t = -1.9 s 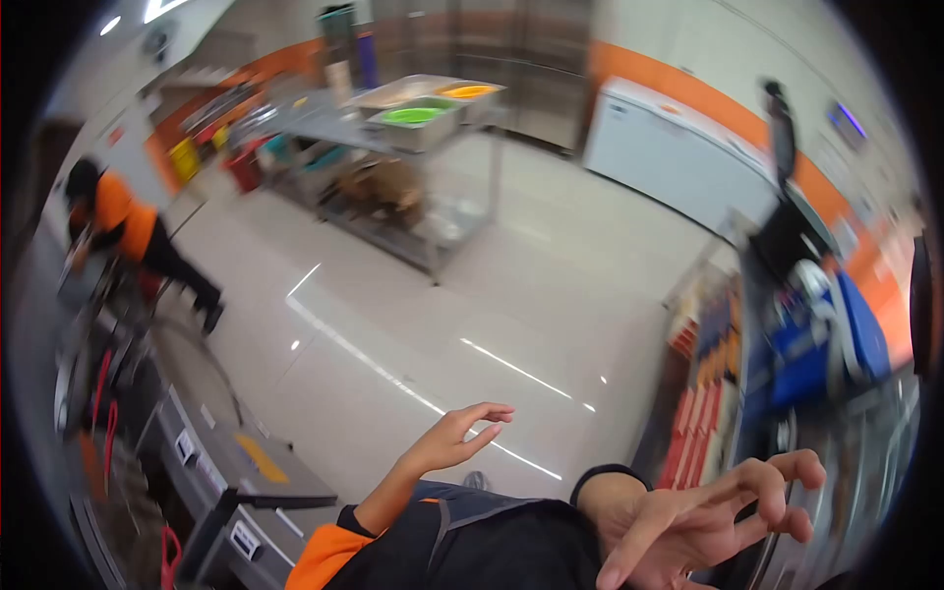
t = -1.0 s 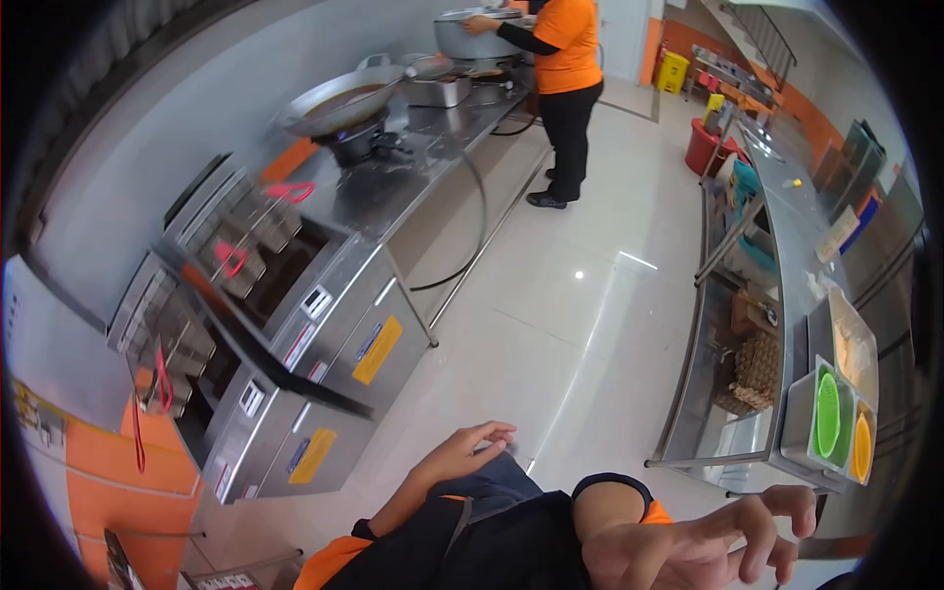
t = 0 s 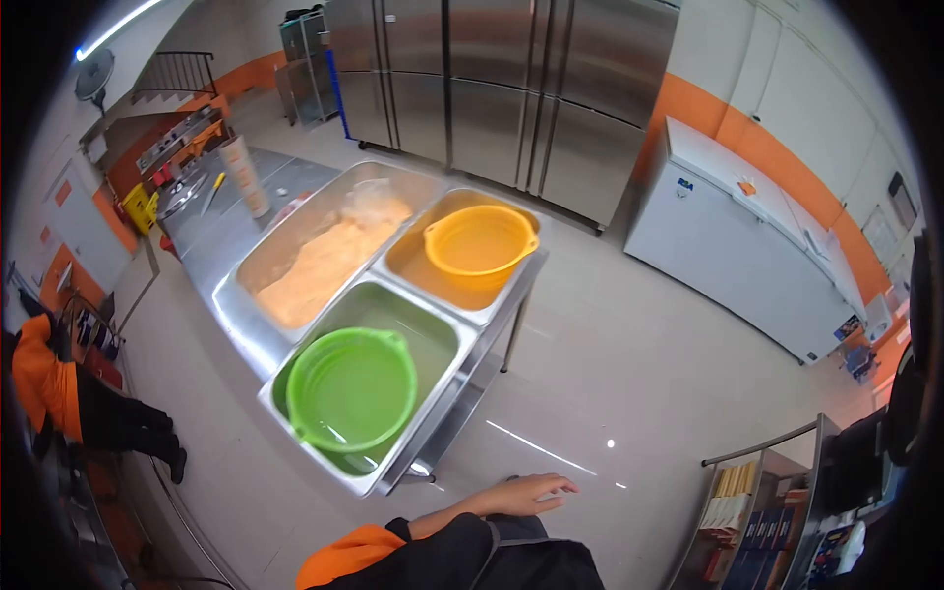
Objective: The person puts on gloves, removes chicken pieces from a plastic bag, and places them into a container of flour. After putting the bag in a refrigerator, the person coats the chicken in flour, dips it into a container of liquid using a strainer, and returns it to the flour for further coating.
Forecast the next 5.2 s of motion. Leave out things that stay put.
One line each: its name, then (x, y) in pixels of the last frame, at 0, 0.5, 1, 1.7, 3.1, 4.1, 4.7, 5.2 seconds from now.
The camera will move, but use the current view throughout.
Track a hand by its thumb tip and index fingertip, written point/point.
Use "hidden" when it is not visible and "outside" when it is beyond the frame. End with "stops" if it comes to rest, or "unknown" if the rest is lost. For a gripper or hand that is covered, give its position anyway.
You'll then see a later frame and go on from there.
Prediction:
left hand: (562, 503)/(574, 492) (604, 284)/(599, 283) (585, 183)/(583, 187) (388, 158)/(384, 163) (362, 145)/(361, 143) (361, 172)/(361, 178) (363, 190)/(365, 197) (358, 164)/(361, 169)
right hand: (558, 563)/(564, 563) (653, 332)/(652, 336) (630, 275)/(632, 275) (451, 175)/(449, 180) (342, 158)/(333, 178) (315, 157)/(313, 169) (329, 162)/(325, 174) (337, 168)/(332, 173)

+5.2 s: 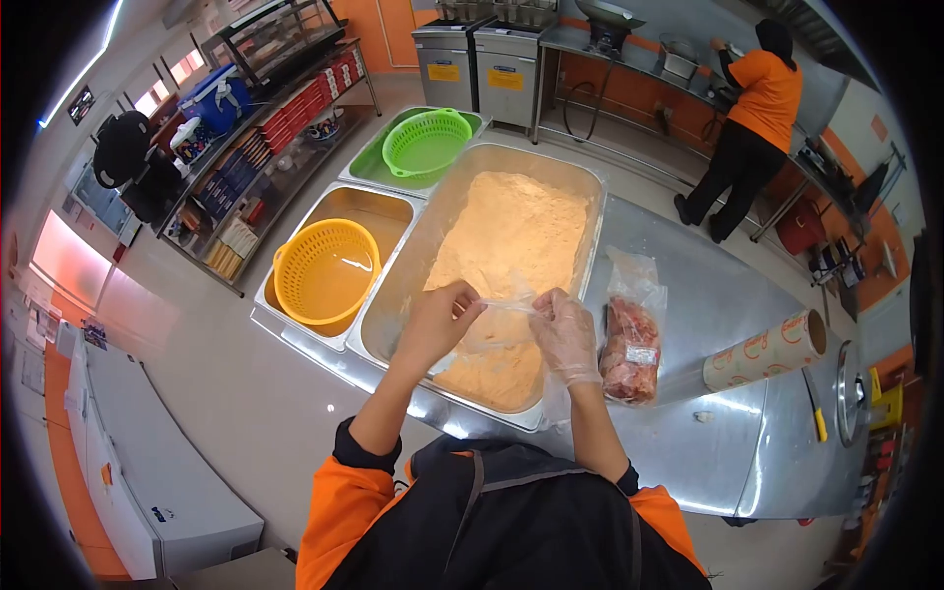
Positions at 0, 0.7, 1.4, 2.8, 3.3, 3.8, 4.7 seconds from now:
clear plastic bag of raw chicken: (631, 339) (631, 339) (631, 339) (631, 339) (636, 341) (657, 372) (604, 345)
left hand: (482, 307)/(474, 303) (440, 291)/(467, 275) (414, 303)/(453, 264) (459, 252)/(479, 248) (604, 267)/(604, 265) (685, 324)/(677, 324) (608, 291)/(597, 295)
right hand: (534, 315)/(543, 308) (502, 320)/(513, 302) (477, 353)/(478, 343) (659, 289)/(656, 284) (663, 288)/(662, 291) (690, 355)/(690, 346) (620, 330)/(630, 318)

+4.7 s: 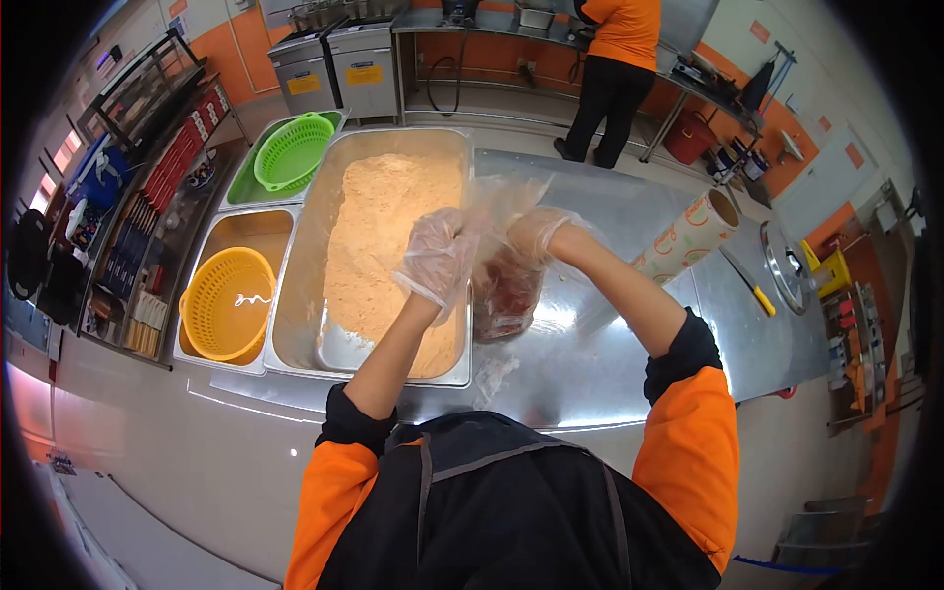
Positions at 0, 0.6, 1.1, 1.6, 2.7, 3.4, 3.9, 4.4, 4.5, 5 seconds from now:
clear plastic bag of raw chicken: (506, 280) (498, 260) (494, 265) (514, 249) (491, 271) (497, 271) (493, 264) (499, 266) (499, 268) (481, 261)
red raw chicken piece: hidden (564, 209) (539, 447) (413, 327) (405, 279) stops
raw chicken piece with pale skin: hidden hidden hidden hidden hidden hidden (549, 239) (543, 316) (528, 350) (414, 284)
left hand: (486, 221)/(478, 230) (459, 232)/(462, 247) (473, 280)/(478, 275) (480, 317)/(471, 300) (472, 237)/(469, 237) (482, 226)/(481, 230) (476, 241)/(487, 249) (475, 268)/(490, 277) (474, 270)/(489, 278) (505, 293)/(511, 285)
right hand: (517, 260)/(524, 247) (569, 194)/(565, 188) (506, 380)/(523, 314) (376, 296)/(394, 273) (502, 267)/(498, 255) (507, 259)/(510, 246) (570, 233)/(566, 214) (606, 249)/(583, 202) (607, 256)/(570, 191) (450, 224)/(452, 197)

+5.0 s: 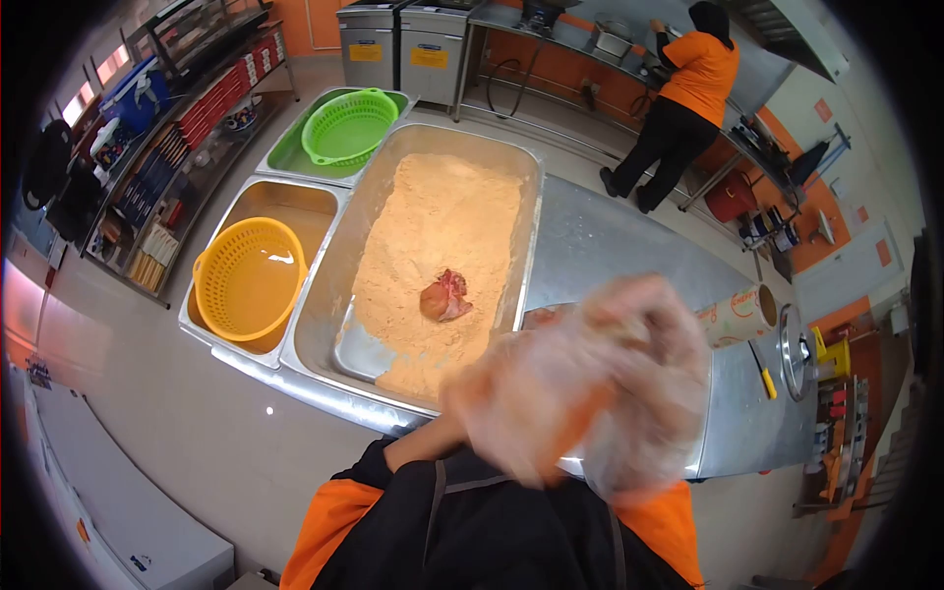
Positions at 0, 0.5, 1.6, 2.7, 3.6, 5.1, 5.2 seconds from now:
clear plastic bag of raw chicken: (543, 316) (566, 325) (583, 378) (596, 395) outside outside outside
raw chicken piece with pale skin: (531, 395) (452, 350) hidden (497, 378) hidden hidden hidden
left hand: (563, 359)/(569, 349) (550, 364)/(552, 354) (570, 362)/(568, 359) (592, 383)/(586, 379) outside outside outside
right hand: (601, 358)/(605, 320) (470, 319)/(463, 315) (636, 378)/(632, 370) (626, 405)/(624, 402) outside outside outside

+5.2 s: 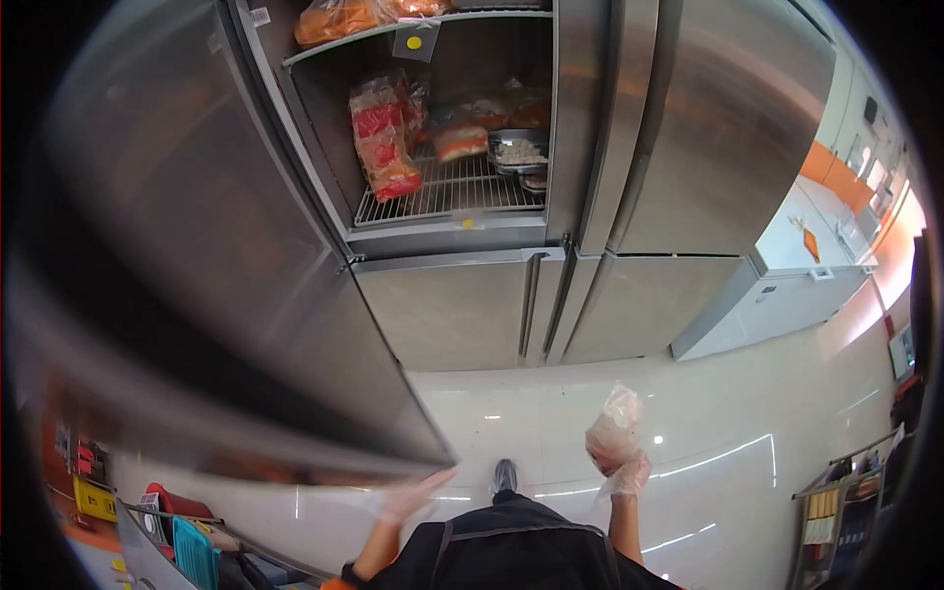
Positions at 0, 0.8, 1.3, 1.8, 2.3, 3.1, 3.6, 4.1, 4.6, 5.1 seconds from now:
clear plastic bag of raw chicken: (614, 434) (653, 574) (618, 560) (496, 383) (446, 273) hidden hidden hidden hidden hidden
upper steel refrigerator door: (221, 280) (455, 194) (455, 194) (455, 194) (455, 194) (455, 194) (455, 194) (455, 194) hidden hidden
lower steel refrigerator door: (453, 314) (445, 308) (450, 346) (354, 394) (361, 401) (389, 370) (443, 341) (431, 354) hidden hidden
left hand: (447, 478)/(420, 447) (564, 279)/(536, 268) (542, 389)/(514, 375) (311, 508)/(288, 500) (254, 491)/(243, 493) (423, 484)/(413, 483) (485, 580)/outside outside unknown
right hand: (641, 446)/(628, 443) (649, 536)/(644, 530) (635, 526)/(634, 521) (509, 383)/(502, 379) (429, 212)/(430, 210) (494, 403)/(492, 410) (513, 295)/(526, 296) (457, 396)/(459, 373) unknown

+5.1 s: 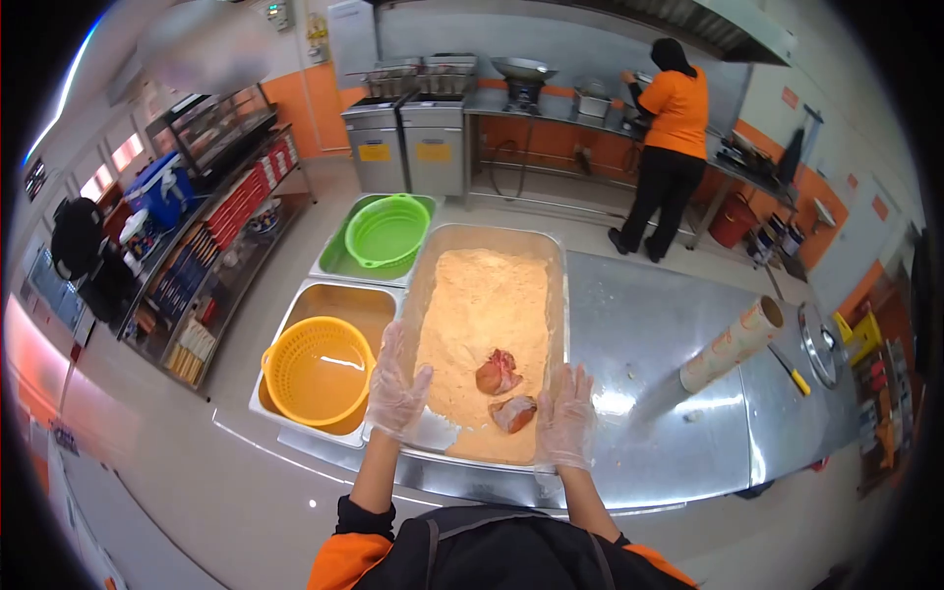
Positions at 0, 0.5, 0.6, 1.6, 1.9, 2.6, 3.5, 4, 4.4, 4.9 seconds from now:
left hand: (426, 370)/(392, 327) (445, 380)/(420, 329) (444, 378)/(414, 329) (438, 346)/(409, 301) (436, 328)/(417, 289) (451, 340)/(442, 302) (463, 352)/(454, 315) (456, 350)/(446, 319) (453, 356)/(443, 348) (487, 395)/(488, 406)
right hand: (545, 398)/(571, 367) (542, 402)/(567, 368) (542, 402)/(566, 368) (538, 379)/(545, 346) (505, 311)/(495, 303) (488, 346)/(485, 346) (479, 373)/(481, 367) (462, 368)/(460, 351) (470, 415)/(479, 420) (487, 394)/(504, 399)

